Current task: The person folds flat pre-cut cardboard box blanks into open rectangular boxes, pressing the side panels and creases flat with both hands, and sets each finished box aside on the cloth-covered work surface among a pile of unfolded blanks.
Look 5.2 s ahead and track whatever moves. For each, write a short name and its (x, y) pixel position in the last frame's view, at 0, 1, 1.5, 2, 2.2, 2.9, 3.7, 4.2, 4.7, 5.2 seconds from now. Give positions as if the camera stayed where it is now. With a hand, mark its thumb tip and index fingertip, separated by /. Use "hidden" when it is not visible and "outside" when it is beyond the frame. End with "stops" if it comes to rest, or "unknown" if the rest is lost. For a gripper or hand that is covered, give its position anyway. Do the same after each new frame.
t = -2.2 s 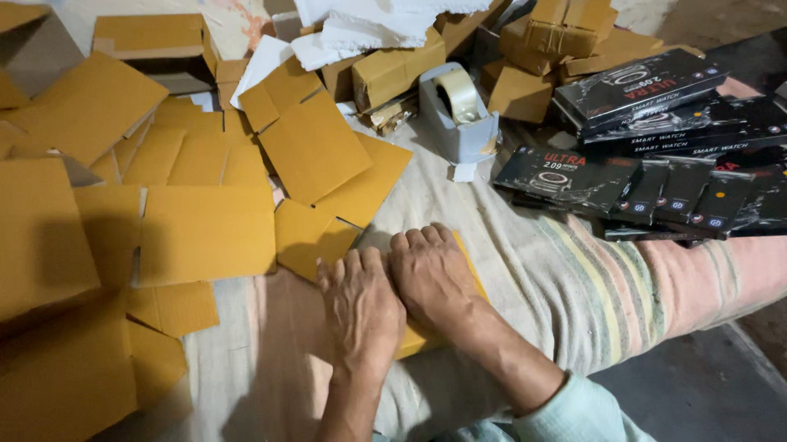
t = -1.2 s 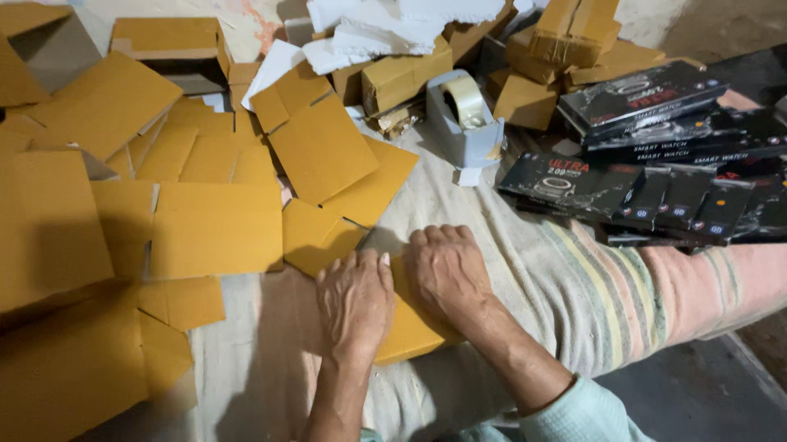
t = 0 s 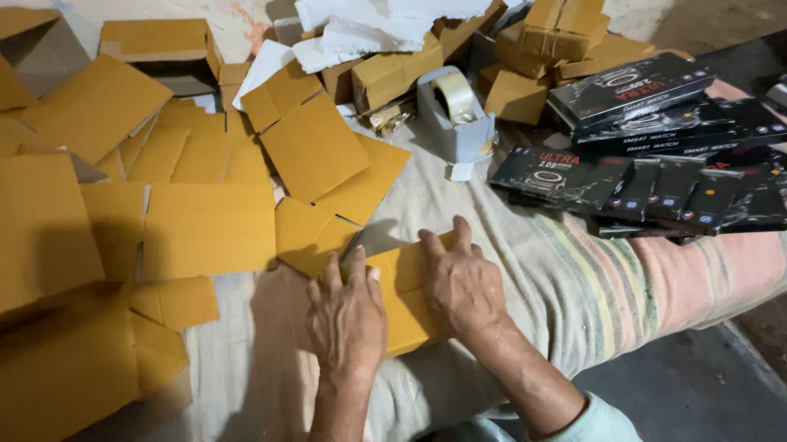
left hand: (377, 272)/(356, 249) (361, 278)/(311, 256) (350, 285)/(327, 260) (368, 289)/(329, 262) (364, 283)/(331, 260) (384, 283)/(333, 261) (357, 280)/(334, 270) (356, 279)/(334, 267) (372, 284)/(334, 270) (354, 275)/(335, 266)
right hand: (430, 263)/(424, 228) (436, 253)/(448, 217) (437, 256)/(455, 232) (424, 266)/(450, 223) (434, 258)/(450, 230) (405, 270)/(449, 232) (434, 255)/(450, 235) (423, 259)/(451, 236) (422, 265)/(451, 238) (432, 253)/(450, 237)

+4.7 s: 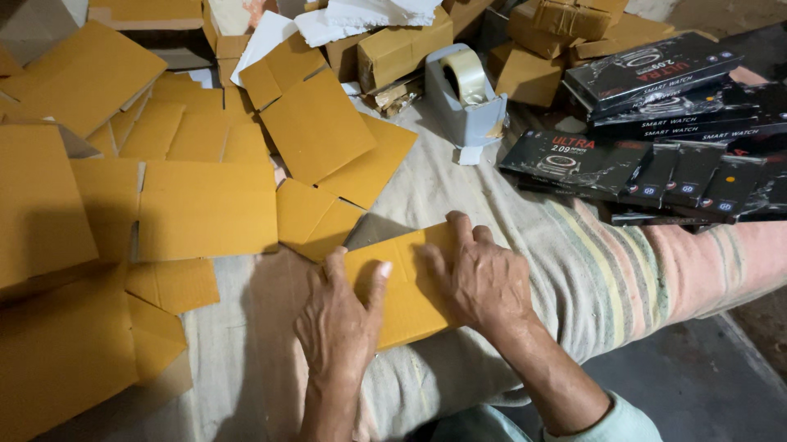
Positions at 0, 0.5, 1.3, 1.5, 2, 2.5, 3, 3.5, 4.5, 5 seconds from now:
left hand: (378, 267)/(338, 253) (359, 258)/(339, 249) (355, 264)/(339, 259) (370, 262)/(336, 257) (354, 259)/(339, 256) (390, 272)/(342, 241) (368, 273)/(337, 241) (380, 284)/(366, 245) (384, 289)/(354, 250) (384, 286)/(359, 246)
right hand: (429, 249)/(459, 222) (440, 236)/(458, 221) (444, 239)/(462, 228) (444, 242)/(461, 226) (446, 232)/(462, 223) (452, 232)/(461, 223) (445, 270)/(452, 227) (454, 266)/(452, 223) (442, 276)/(438, 220) (408, 263)/(413, 221)

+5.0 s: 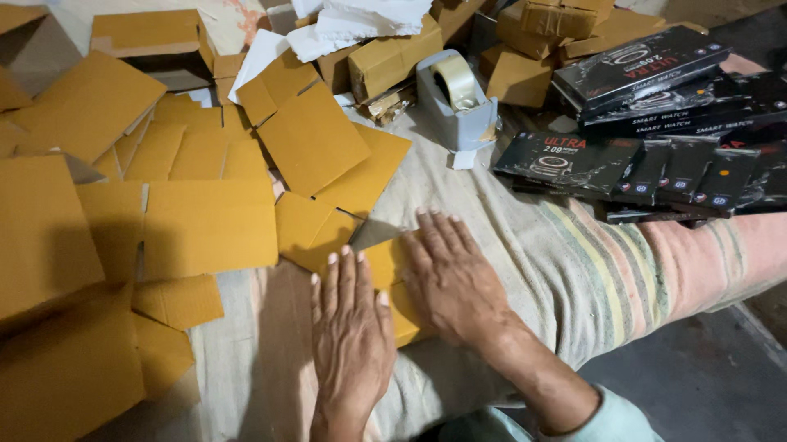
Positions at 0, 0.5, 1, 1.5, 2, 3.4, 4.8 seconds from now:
left hand: (382, 294)/(357, 255) (375, 267)/(370, 255) (373, 255)/(370, 256) (373, 252)/(369, 255) (375, 250)/(368, 259) (385, 360)/(345, 280) (387, 275)/(366, 241)
right hand: (405, 270)/(410, 228) (385, 254)/(393, 247) (381, 257)/(391, 247) (383, 254)/(395, 249) (387, 254)/(403, 247) (451, 307)/(432, 230) (413, 279)/(417, 230)

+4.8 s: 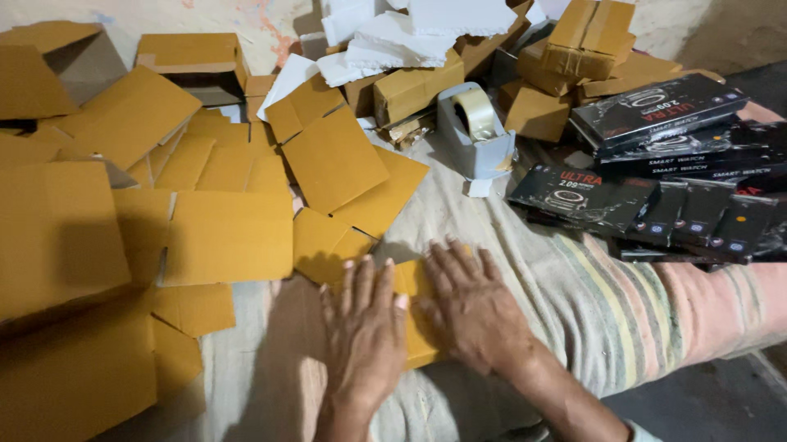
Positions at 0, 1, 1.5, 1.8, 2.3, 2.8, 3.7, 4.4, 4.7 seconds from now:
small yellow cardboard box: (414, 311) (416, 293) (412, 288) (412, 285) (415, 289) (411, 286) (430, 314) stops
left hand: (401, 297)/(382, 261) (396, 366)/(386, 334) (394, 342)/(378, 308) (399, 335)/(372, 293) (393, 325)/(363, 272) (393, 298)/(341, 243) (355, 344)/(333, 304) (461, 270)/(451, 269) (407, 275)/(400, 284)
right hand: (427, 303)/(433, 254) (515, 353)/(501, 294) (436, 287)/(416, 250) (435, 310)/(411, 238) (449, 305)/(449, 298) (452, 284)/(473, 221) (352, 344)/(345, 290) (464, 289)/(463, 258) (468, 277)/(465, 257)

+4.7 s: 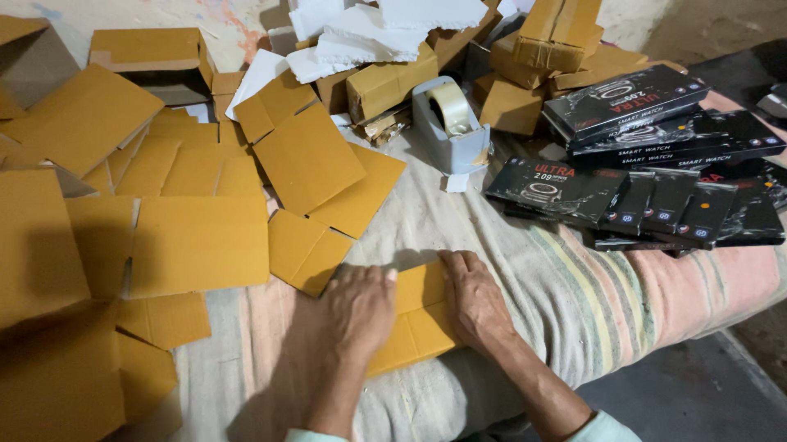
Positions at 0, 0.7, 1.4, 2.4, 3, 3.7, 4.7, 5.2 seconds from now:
left hand: (386, 273)/(380, 283) (405, 272)/(394, 273) (375, 267)/(368, 277) (411, 377)/(383, 288) (408, 368)/(373, 296) (377, 320)/(343, 290) (378, 263)/(375, 268) (381, 264)/(376, 276)
right hand: (447, 273)/(443, 253) (447, 283)/(445, 252) (409, 267)/(417, 263) (409, 373)/(394, 286) (423, 360)/(415, 272) (437, 306)/(454, 256) (385, 274)/(391, 265) (386, 279)/(396, 270)

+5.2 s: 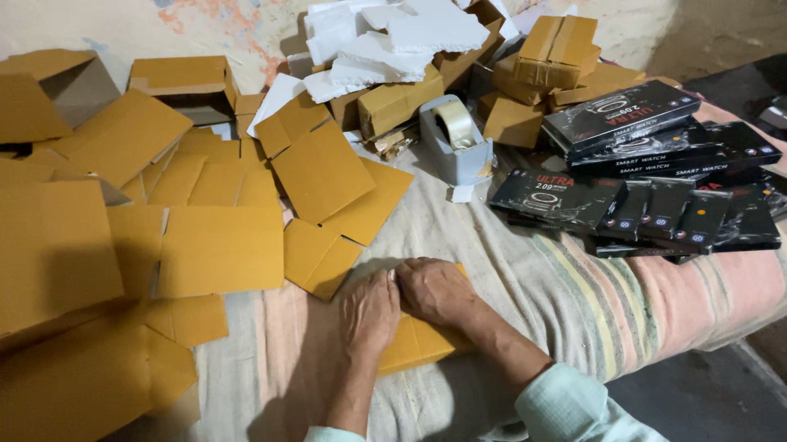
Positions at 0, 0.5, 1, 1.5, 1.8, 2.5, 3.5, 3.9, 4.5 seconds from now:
left hand: (391, 273)/(387, 286) (411, 307)/(387, 268) (408, 383)/(378, 296) (416, 375)/(394, 297) (386, 335)/(363, 304) (393, 274)/(386, 283) (386, 298)/(373, 282) (380, 294)/(359, 279) (396, 288)/(368, 266)
right hand: (396, 288)/(406, 280) (408, 310)/(422, 264) (423, 374)/(405, 285) (419, 376)/(407, 286) (430, 328)/(446, 271) (398, 293)/(411, 279) (400, 305)/(409, 267) (435, 285)/(448, 247) (417, 291)/(431, 255)

